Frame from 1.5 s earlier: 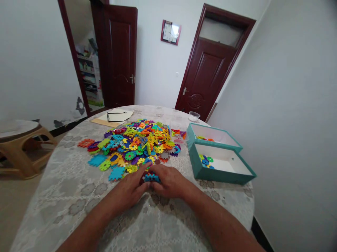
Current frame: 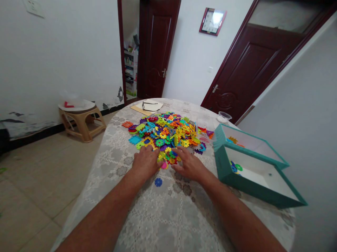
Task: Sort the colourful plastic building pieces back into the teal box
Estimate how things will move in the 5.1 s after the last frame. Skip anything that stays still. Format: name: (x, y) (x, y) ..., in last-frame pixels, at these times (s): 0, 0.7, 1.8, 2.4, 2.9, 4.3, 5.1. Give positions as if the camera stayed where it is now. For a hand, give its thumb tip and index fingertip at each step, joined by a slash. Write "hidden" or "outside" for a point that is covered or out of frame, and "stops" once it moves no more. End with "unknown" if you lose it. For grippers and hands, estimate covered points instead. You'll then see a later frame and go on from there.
stack of light blue and orange square pieces: hidden (170, 167) (166, 160) (160, 156) (160, 156) hidden (156, 155)
green snowflake disc: hidden hidden (205, 153) (212, 170) (212, 170) hidden hidden
yellow flower gear: hidden hidden (187, 170) (187, 170) (187, 170) (189, 173) (228, 155)
left hand: (161, 162)/(159, 154) (171, 173)/(172, 165) (169, 164)/(171, 155) (165, 159)/(166, 151) (163, 160)/(164, 150) (171, 166)/(171, 165) (159, 149)/(157, 154)
right hand: (174, 165)/(172, 150) (182, 170)/(181, 165) (211, 155)/(205, 149) (245, 157)/(241, 147) (210, 176)/(204, 167) (190, 178)/(185, 175) (203, 157)/(202, 156)

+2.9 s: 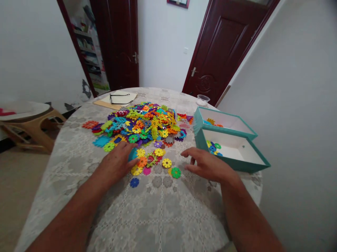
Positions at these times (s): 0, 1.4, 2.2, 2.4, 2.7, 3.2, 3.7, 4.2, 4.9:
stack of light blue and orange square pieces: (133, 155) hidden (123, 157) (122, 158) (119, 156) (117, 154) (115, 153) (113, 152) (118, 154)
yellow flower gear: (167, 163) (168, 165) (203, 139) (213, 132) (215, 136) hidden hidden hidden hidden
yellow flower gear: (159, 152) (159, 152) (159, 152) (159, 152) (159, 152) (158, 151) (167, 149) (217, 133) hidden
left hand: (137, 159)/(137, 147) (147, 163)/(148, 161) (129, 148)/(129, 153) (128, 146)/(126, 152) (125, 141)/(124, 145) (122, 138)/(122, 141) (119, 137)/(119, 141) (115, 136)/(116, 138) (121, 138)/(121, 141)
right hand: (187, 165)/(182, 156) (169, 170)/(164, 169) (179, 147)/(178, 146) (212, 133)/(212, 130) (219, 135)/(215, 131) (166, 159)/(156, 151) (168, 153)/(169, 157) (214, 136)/(214, 133) (158, 165)/(153, 155)

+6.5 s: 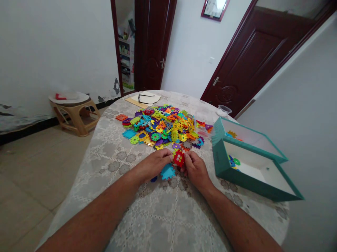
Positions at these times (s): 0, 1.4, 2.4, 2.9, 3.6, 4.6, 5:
stack of light blue and orange square pieces: (168, 172) (172, 162) (229, 133) hidden hidden hidden hidden
dark blue snowflake disc: (154, 179) (154, 179) (154, 179) (154, 179) (159, 168) stops
orange flower gear: (155, 158) (155, 158) (155, 158) (167, 162) stops
yellow flower gear: (155, 167) (155, 167) (155, 167) (170, 166) stops
brown snowflake disc: (179, 168) (179, 168) (179, 168) (179, 168) (181, 169) (204, 150) hidden
left hand: (176, 157)/(172, 163) (170, 158)/(178, 152) (153, 169)/(156, 157) (166, 172)/(169, 161) (159, 172)/(159, 165) (169, 170)/(165, 163) (159, 170)/(161, 166)
right hand: (184, 154)/(182, 161) (180, 163)/(180, 157) (200, 148)/(199, 143) (186, 159)/(186, 159) (182, 170)/(183, 168) (202, 152)/(199, 148) (231, 148)/(229, 144)

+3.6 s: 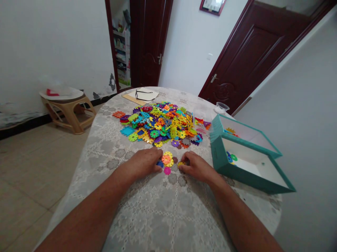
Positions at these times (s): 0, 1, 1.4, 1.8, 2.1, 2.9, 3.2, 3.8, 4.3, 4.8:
dark blue snowflake disc: (160, 165) (160, 164) (161, 164) (161, 167) (159, 168) (159, 166) (159, 166) (166, 164) (169, 162) (185, 165)
pink snowflake disc: (167, 171) (167, 171) (167, 171) (172, 166) (171, 165) (171, 158) hidden hidden hidden hidden
orange flower gear: (166, 159) (166, 159) (166, 159) (166, 159) (166, 159) (170, 155) (169, 154) (233, 143) hidden hidden
yellow flower gear: (170, 162) (170, 162) (170, 162) (170, 162) (170, 162) (170, 162) (167, 161) (229, 143) hidden hidden
brown snowflake disc: (181, 165) (205, 146) hidden hidden hidden hidden hidden hidden hidden hidden
left hand: (159, 169)/(159, 162) (169, 167)/(165, 159) (159, 166)/(161, 163) (159, 170)/(161, 165) (159, 170)/(160, 167) (159, 165)/(163, 160) (160, 166)/(163, 162) (165, 163)/(170, 158) (165, 165)/(166, 163) (177, 167)/(174, 165)
right hand: (181, 166)/(183, 164) (202, 149)/(199, 145) (230, 145)/(228, 140) (172, 168)/(175, 167) (174, 166)/(174, 168) (172, 159)/(168, 148) (171, 159)/(168, 154) (228, 145)/(226, 139) (218, 150)/(215, 147) (178, 170)/(175, 166)

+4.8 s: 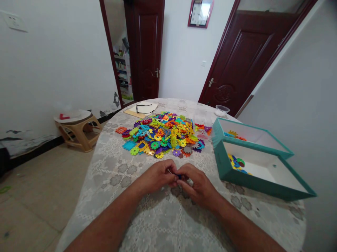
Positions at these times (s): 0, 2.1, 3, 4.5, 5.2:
left hand: (178, 178)/(176, 176) (134, 130)/(133, 129) (163, 157)/(159, 146) (163, 160)/(169, 155) (167, 160)/(169, 154)
right hand: (179, 181)/(176, 178) (180, 182)/(176, 173) (180, 176)/(179, 160) (184, 166)/(181, 158) (183, 166)/(179, 159)

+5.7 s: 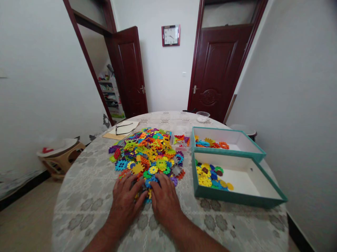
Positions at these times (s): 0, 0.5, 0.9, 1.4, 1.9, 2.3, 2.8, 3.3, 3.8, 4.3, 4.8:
purple gear: hidden hidden hidden (166, 185) (167, 184) (164, 187) (147, 201) (149, 203) (150, 205) (157, 196) (149, 210)
red gear: hidden hidden hidden hidden hidden hidden hidden (167, 184) (155, 198) (163, 189) (154, 202)
left hand: (143, 191)/(145, 181) (140, 190)/(141, 181) (140, 189)/(138, 181) (136, 188)/(137, 181) (136, 189)/(139, 184) (135, 188)/(136, 185) (140, 199)/(147, 193) (145, 205)/(145, 197) (142, 198)/(145, 190) (141, 206)/(142, 204) (137, 196)/(141, 194)
right hand: (154, 191)/(150, 184) (163, 188)/(158, 180) (167, 187)/(160, 178) (170, 178)/(169, 175) (171, 175)/(170, 176) (165, 180)/(166, 174) (152, 201)/(148, 195) (167, 183)/(169, 177) (154, 201)/(156, 198) (160, 193)/(159, 183) (152, 209)/(156, 202)

